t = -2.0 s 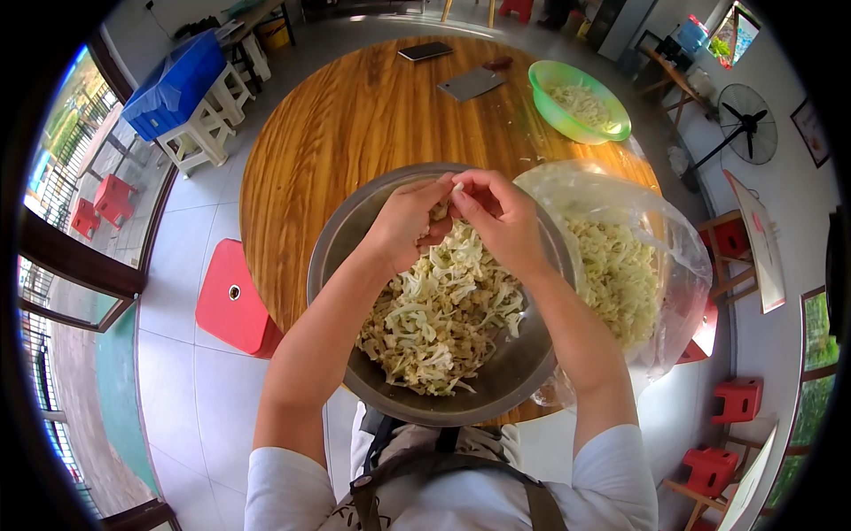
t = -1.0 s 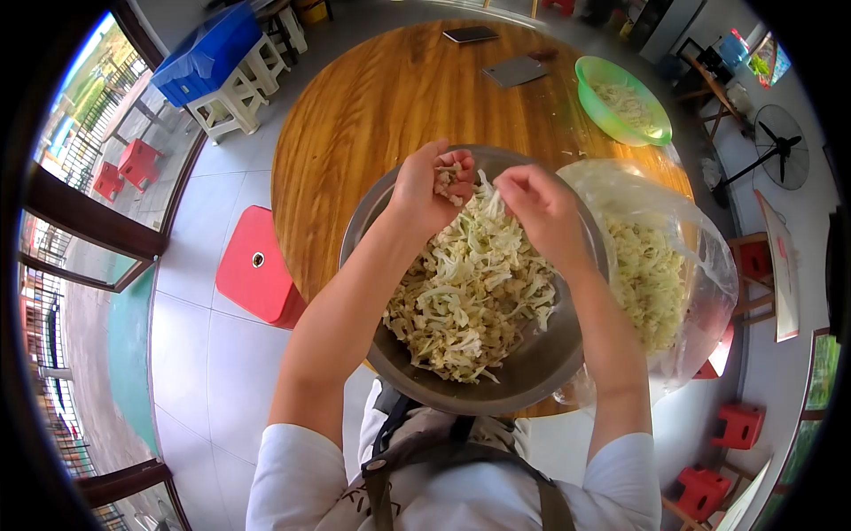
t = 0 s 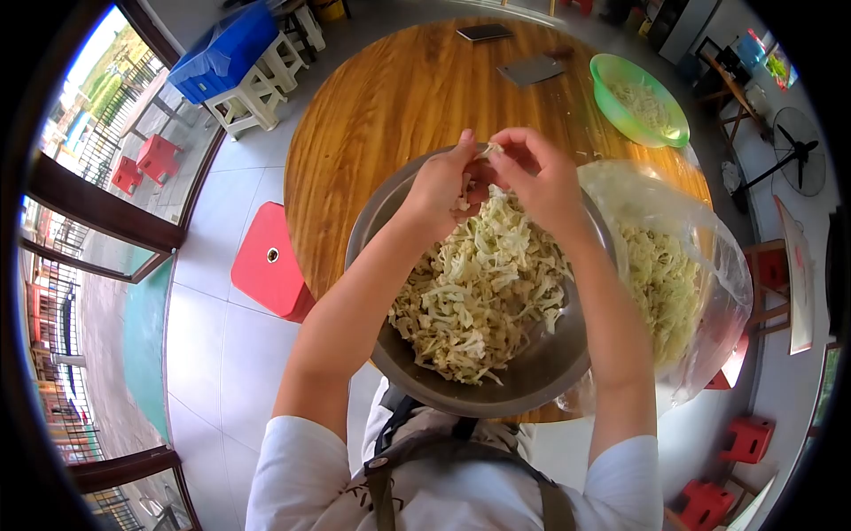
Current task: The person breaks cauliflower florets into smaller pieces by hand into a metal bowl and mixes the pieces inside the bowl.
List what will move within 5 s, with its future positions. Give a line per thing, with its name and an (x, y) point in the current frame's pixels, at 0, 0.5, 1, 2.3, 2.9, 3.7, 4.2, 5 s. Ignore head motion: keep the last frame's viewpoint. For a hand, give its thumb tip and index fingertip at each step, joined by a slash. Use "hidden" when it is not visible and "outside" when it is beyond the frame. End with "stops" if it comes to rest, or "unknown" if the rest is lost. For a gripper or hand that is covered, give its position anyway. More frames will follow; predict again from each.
handful of cauliflower florets: (468, 183) (456, 172) (485, 154) (518, 138) (511, 145) hidden hidden hidden
left hand: (467, 133)/(489, 164) (428, 132)/(459, 143) (468, 142)/(493, 136) (490, 148)/(499, 152) (471, 131)/(474, 139) (487, 269)/(483, 237) (493, 365)/(516, 342) (509, 342)/(524, 331)
right hand: (495, 157)/(496, 145) (468, 197)/(471, 167) (494, 152)/(487, 139) (537, 132)/(521, 120) (537, 137)/(517, 121) (505, 152)/(503, 157) (502, 163)/(502, 163) (501, 177)/(504, 174)

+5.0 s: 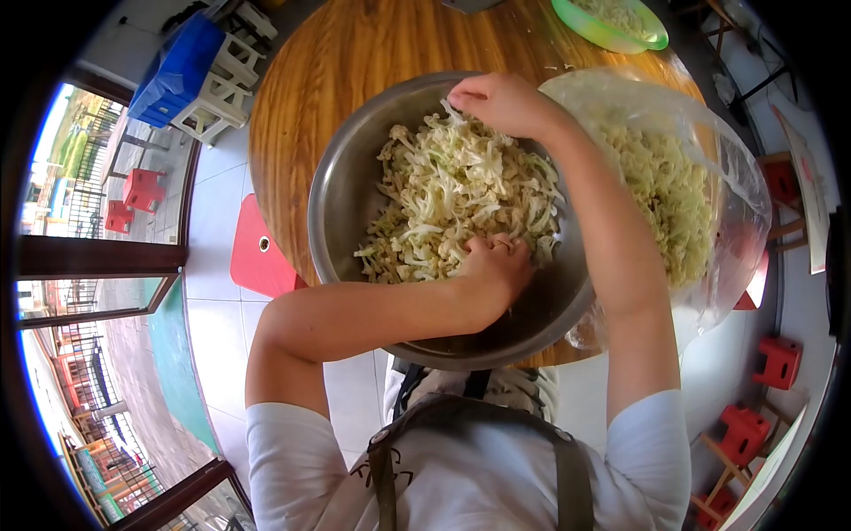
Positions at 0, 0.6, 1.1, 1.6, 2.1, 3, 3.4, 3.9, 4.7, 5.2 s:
handful of cauliflower florets: hidden (505, 314) (428, 165) (434, 125) (426, 104) (416, 95) (415, 102) (400, 90) (404, 93) (408, 111)
left hand: (502, 282)/(517, 266) (498, 320)/(535, 305) (435, 167)/(457, 118) (438, 106)/(438, 91) (426, 79)/(440, 74) (406, 65)/(416, 53) (408, 63)/(421, 73) (390, 53)/(407, 58) (390, 46)/(417, 51) (422, 63)/(443, 74)
right hand: (451, 103)/(457, 101) (436, 153)/(453, 144) (448, 202)/(430, 180) (448, 296)/(435, 265) (404, 280)/(401, 245) (440, 62)/(435, 73) (438, 78)/(436, 80) (466, 37)/(447, 51) (435, 69)/(433, 61) (468, 55)/(459, 47)

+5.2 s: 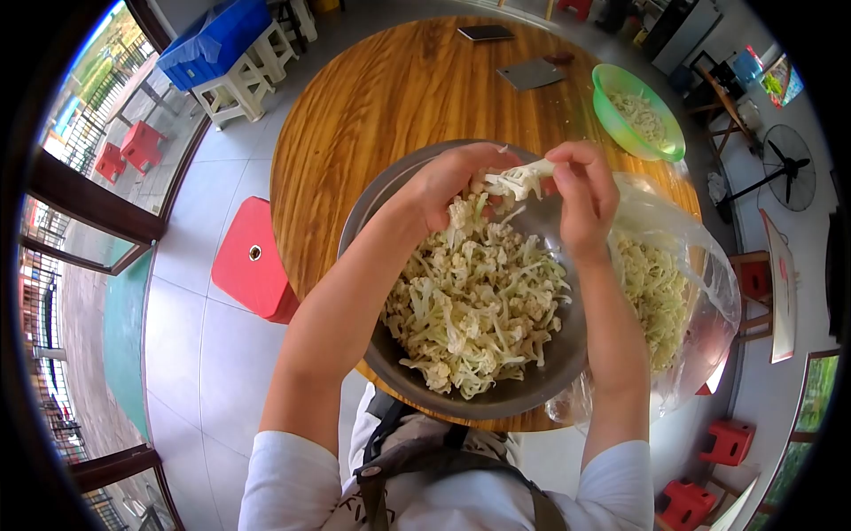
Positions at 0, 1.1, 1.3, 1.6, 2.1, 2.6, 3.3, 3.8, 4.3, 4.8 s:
handful of cauliflower florets: (484, 194) (477, 168) (477, 169) (481, 168) (480, 172) (493, 165) (466, 174) (465, 190) (466, 168) (462, 167)
left hand: (508, 151)/(518, 166) (504, 125)/(508, 150) (503, 129)/(502, 150) (510, 147)/(504, 165) (511, 146)/(509, 160) (519, 155)/(519, 159) (474, 116)/(498, 139) (495, 136)/(510, 150) (476, 128)/(498, 133) (470, 121)/(495, 133)
right hand: (558, 167)/(554, 157) (527, 159)/(535, 148) (517, 163)/(527, 143) (512, 168)/(520, 148) (517, 163)/(526, 146) (556, 136)/(538, 146) (541, 165)/(532, 179) (509, 177)/(508, 160) (518, 163)/(520, 144) (538, 165)/(534, 154)

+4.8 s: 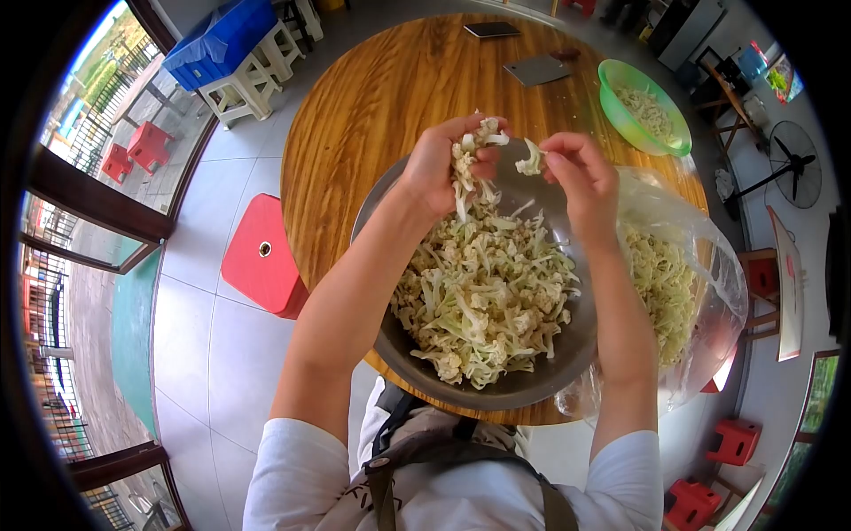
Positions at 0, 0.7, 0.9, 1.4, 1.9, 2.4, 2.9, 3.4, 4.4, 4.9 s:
handful of cauliflower florets: (472, 159) (479, 185) (484, 177) (483, 168) (490, 177) (462, 161) (492, 173) (487, 164) (495, 177) (478, 162)
left hand: (479, 114)/(503, 126) (507, 124)/(523, 147) (503, 125)/(523, 151) (491, 113)/(513, 146) (508, 129)/(527, 166) (458, 116)/(481, 122) (498, 130)/(512, 147) (491, 120)/(507, 148) (508, 130)/(523, 168) (482, 118)/(503, 147)
right hand: (546, 157)/(542, 146) (540, 151)/(534, 146) (551, 150)/(544, 150) (535, 158)/(536, 166) (541, 146)/(536, 142) (499, 196)/(506, 152) (526, 150)/(522, 154) (515, 166)/(519, 161) (535, 147)/(533, 145) (546, 156)/(547, 163)

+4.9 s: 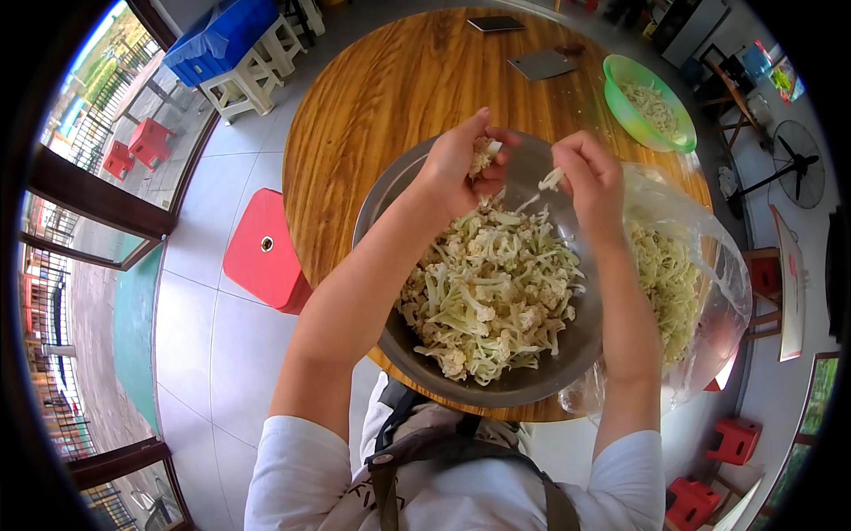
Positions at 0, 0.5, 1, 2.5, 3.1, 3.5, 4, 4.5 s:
handful of cauliflower florets: (484, 157) (505, 167) (486, 158) (492, 140) (498, 139) (495, 159) hidden hidden
left hand: (487, 112)/(510, 141) (518, 131)/(528, 152) (498, 112)/(525, 142) (478, 113)/(513, 114) (473, 102)/(527, 107) (499, 106)/(534, 124) (552, 263)/(550, 257) (526, 353)/(549, 326)
right hand: (554, 150)/(554, 158) (548, 145)/(542, 139) (574, 140)/(556, 139) (535, 143)/(532, 141) (504, 169)/(516, 156) (563, 139)/(564, 158) (571, 129)/(575, 154) (560, 133)/(565, 157)

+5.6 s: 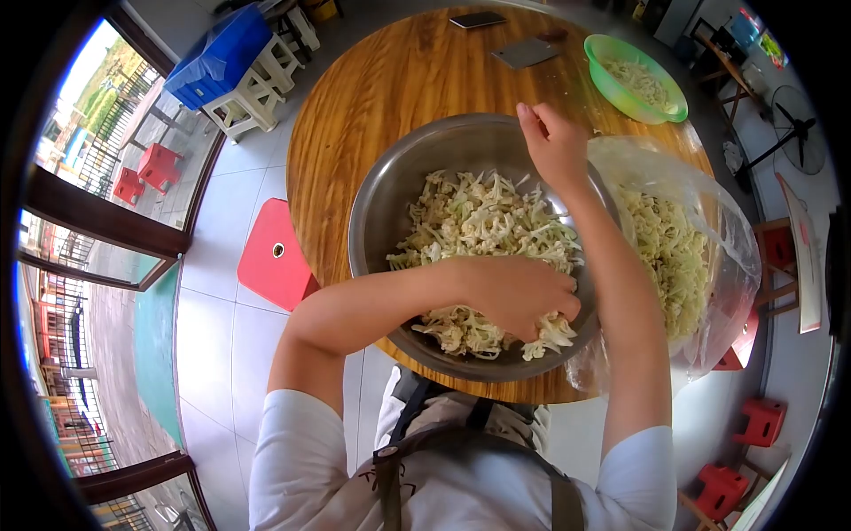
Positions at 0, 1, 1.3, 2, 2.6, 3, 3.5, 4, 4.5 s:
handful of cauliflower florets: (548, 335) (483, 133) (490, 154) (475, 141) (465, 130) (464, 130) (479, 149) (473, 145) (458, 132)
left hand: (528, 334)/(562, 316) (510, 147)/(498, 132) (493, 100)/(503, 123) (475, 107)/(498, 112) (459, 94)/(487, 91) (461, 94)/(487, 91) (501, 117)/(505, 120) (480, 100)/(492, 105) (458, 90)/(478, 97)
right hand: (522, 109)/(535, 128) (499, 124)/(496, 107) (514, 116)/(507, 109) (534, 106)/(522, 97) (522, 105)/(514, 107) (526, 106)/(526, 124) (517, 114)/(507, 101) (534, 113)/(523, 101) (539, 108)/(521, 101)

